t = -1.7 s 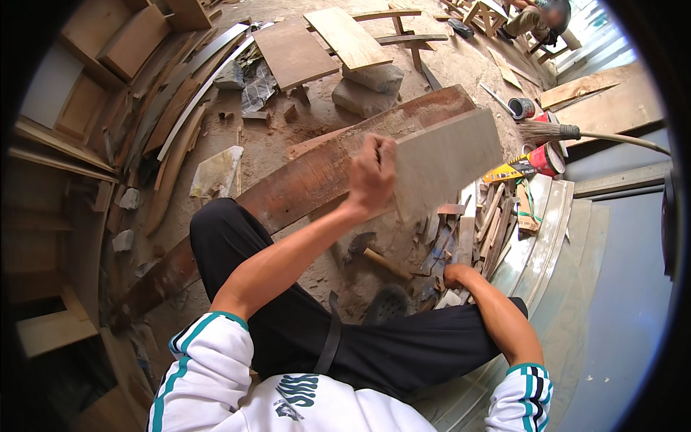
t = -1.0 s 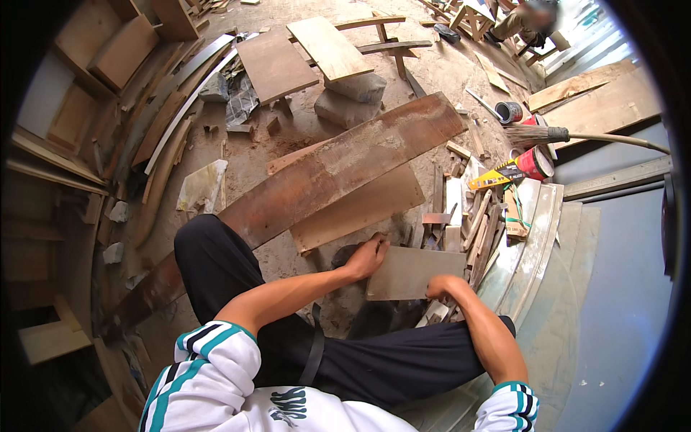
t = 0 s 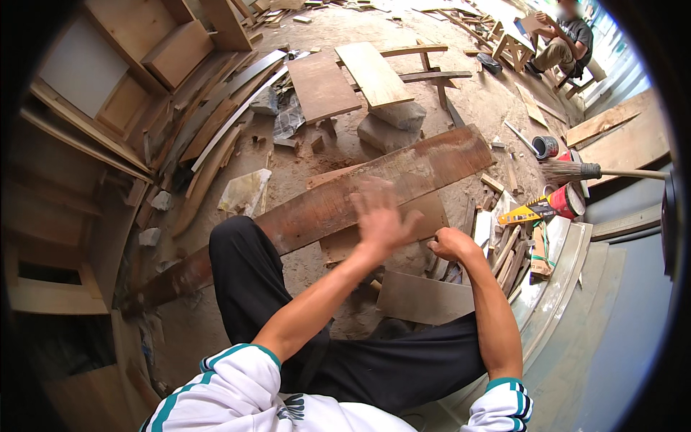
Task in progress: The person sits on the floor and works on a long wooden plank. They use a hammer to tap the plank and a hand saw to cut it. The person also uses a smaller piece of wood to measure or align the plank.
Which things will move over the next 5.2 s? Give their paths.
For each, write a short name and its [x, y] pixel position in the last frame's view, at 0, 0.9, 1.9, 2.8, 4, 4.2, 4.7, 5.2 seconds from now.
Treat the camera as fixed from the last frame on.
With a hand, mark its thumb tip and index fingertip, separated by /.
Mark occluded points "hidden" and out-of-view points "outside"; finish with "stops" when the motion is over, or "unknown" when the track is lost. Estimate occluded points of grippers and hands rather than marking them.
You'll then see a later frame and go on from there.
long weathered wooden plank: [328, 207] [333, 205] [298, 225] [302, 224] [280, 234] [274, 237] [256, 247] [261, 268]
left hand: [415, 215]/[386, 185] [264, 208]/[253, 225] [252, 225]/[244, 212] [329, 240]/[315, 219] [201, 227]/[208, 236] [211, 237]/[214, 240] [206, 251]/[206, 254] [214, 269]/[229, 276]
right hand: [431, 245]/[440, 244] [483, 150]/[463, 154] [486, 152]/[465, 159] [485, 153]/[466, 161] [402, 173]/[411, 146] [374, 192]/[379, 155] [373, 204]/[379, 161] [390, 227]/[400, 202]

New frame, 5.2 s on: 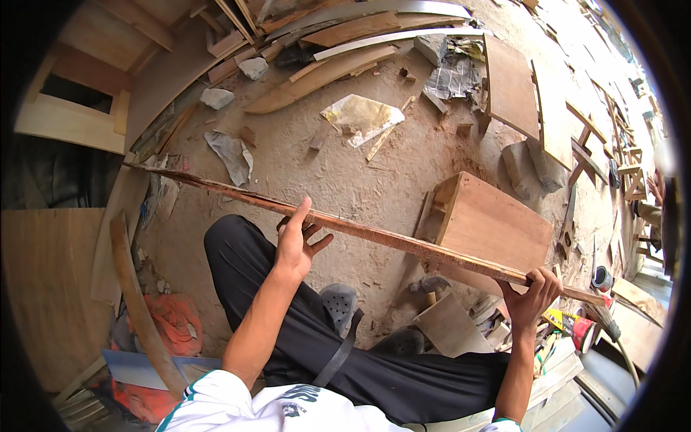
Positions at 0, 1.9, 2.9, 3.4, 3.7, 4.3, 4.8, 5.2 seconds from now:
long weathered wooden plank: [362, 231] [431, 238] [456, 243] [418, 230] [410, 227] [412, 183] [431, 208] [419, 200]
left hand: [303, 198]/[309, 209] [446, 216]/[411, 212] [461, 214]/[447, 199] [374, 206]/[369, 171] [368, 217]/[352, 187] [381, 188]/[376, 177] [372, 227]/[380, 207] [372, 191]/[383, 185]
right hand: [501, 276]/[532, 272] [507, 248]/[533, 259] [568, 261]/[572, 259] [514, 265]/[538, 241] [510, 266]/[538, 249] [539, 235]/[557, 223] [536, 276]/[544, 275] [439, 309]/[451, 302]

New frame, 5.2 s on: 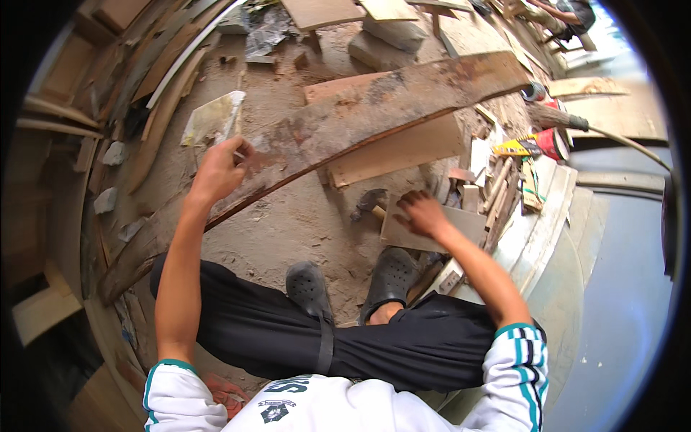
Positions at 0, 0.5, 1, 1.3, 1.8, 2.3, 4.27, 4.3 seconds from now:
long weathered wooden plank: [297, 144] [260, 168] stops
claw hammer with wooden handle: [378, 211] [385, 208] [378, 211] [348, 239] [369, 219] [471, 194] [416, 243] [415, 247]
left hand: [243, 167]/[249, 155] [205, 138]/[207, 122] [178, 136]/[176, 123] [188, 129]/[184, 122] [233, 153]/[229, 146] [245, 140]/[240, 133] [426, 234]/[423, 240] [423, 235]/[422, 240]
right hand: [396, 218]/[402, 204] [394, 212]/[399, 202] [387, 214]/[387, 207] [358, 240]/[360, 233] [367, 224]/[367, 213] [469, 197]/[466, 191] [429, 255]/[428, 253] [434, 256]/[432, 254]

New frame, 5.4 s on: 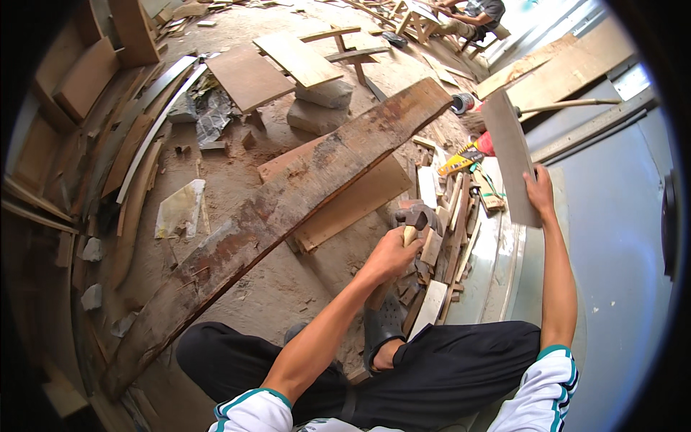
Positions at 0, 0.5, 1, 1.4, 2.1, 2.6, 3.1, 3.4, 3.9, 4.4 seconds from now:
small rectangular plywood board: [512, 159] [311, 63] [270, 72] [277, 69] stops
long weathered wooden plank: [281, 205] [281, 205] [281, 205] [281, 205] [281, 205] [198, 285] stops
claw hammer with wooden handle: [408, 235] [316, 208] [266, 224] [325, 178] [303, 235] [292, 250] [294, 252] [285, 229] [284, 235] [282, 238]
left hand: [424, 240]/[415, 243] [337, 196]/[332, 212] [280, 204]/[279, 223] [327, 164]/[331, 185] [243, 251]/[276, 254] [220, 258]/[233, 267] [224, 256]/[236, 279] [220, 258]/[237, 273] [225, 257]/[234, 277] [225, 259]/[235, 281]
right hand: [525, 172]/[530, 168] [332, 57]/[329, 60] [280, 74]/[277, 78] [352, 158]/[347, 174] [310, 260]/[311, 258] [285, 268]/[294, 263] [281, 270]/[289, 264] [282, 250]/[292, 254] [283, 256]/[294, 258] [279, 257]/[295, 257]

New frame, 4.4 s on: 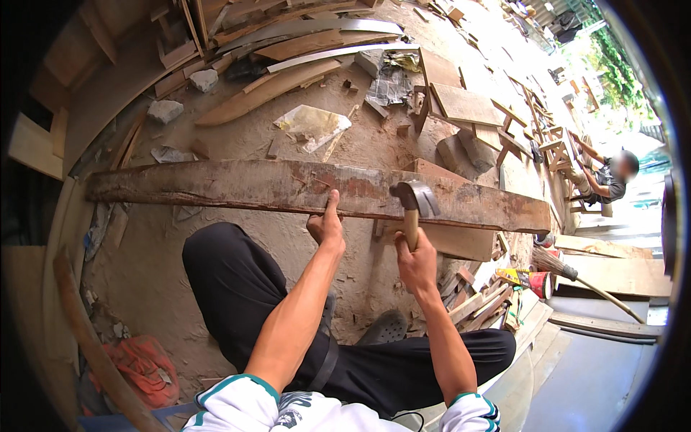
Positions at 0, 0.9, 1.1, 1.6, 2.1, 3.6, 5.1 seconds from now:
long weathered wooden plank: [340, 190] [351, 192] [347, 190] [354, 167] [359, 151] [325, 149] [328, 145]
claw hammer with wooden handle: [411, 221] [437, 285] [435, 277] [428, 275] [392, 215] [372, 184] [354, 199]
left hand: [335, 193]/[326, 215] [349, 229]/[348, 210] [344, 207]/[357, 193] [348, 177]/[350, 166] [361, 151]/[360, 133] [281, 107]/[264, 103] [282, 144]/[253, 135]
right hand: [399, 231]/[404, 241] [429, 303]/[436, 304] [422, 296]/[429, 297] [413, 290]/[416, 297] [387, 217]/[388, 234] [365, 194]/[370, 200] [335, 216]/[340, 222]

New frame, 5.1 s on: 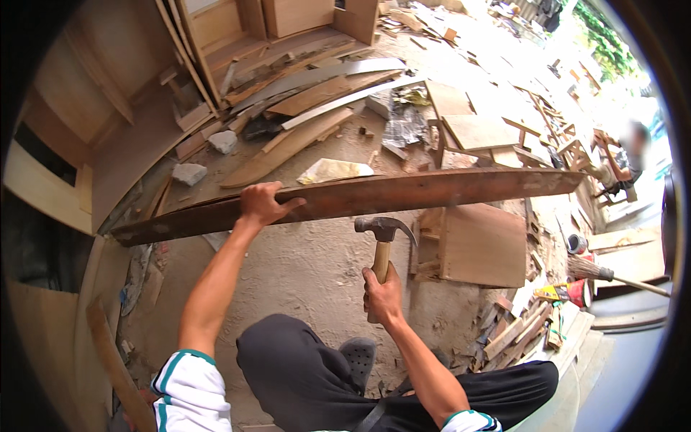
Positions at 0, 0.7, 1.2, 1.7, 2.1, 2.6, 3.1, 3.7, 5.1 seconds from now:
long weathered wooden plank: [351, 197] [383, 231] [401, 227] [401, 227] [401, 227] [421, 221] [408, 226] [409, 228] [452, 228]
claw hammer with wooden handle: [382, 253] [484, 279] [478, 295] [483, 304] [477, 309] [510, 289] [425, 334] [446, 326] [446, 326]
left hand: [305, 203]/[276, 196] [289, 262]/[276, 252] [385, 238]/[381, 230] [482, 272]/[480, 267] [464, 280]/[457, 278] [432, 250]/[421, 225] [369, 252]/[370, 269] [357, 244]/[347, 252] [349, 217]/[337, 230]
right hand: [366, 269]/[371, 274] [476, 297]/[483, 291] [470, 312]/[477, 304] [482, 320]/[490, 310] [486, 329]/[495, 320] [503, 311]/[510, 312] [423, 345]/[436, 346] [486, 283]/[493, 284] [540, 224]/[546, 216]

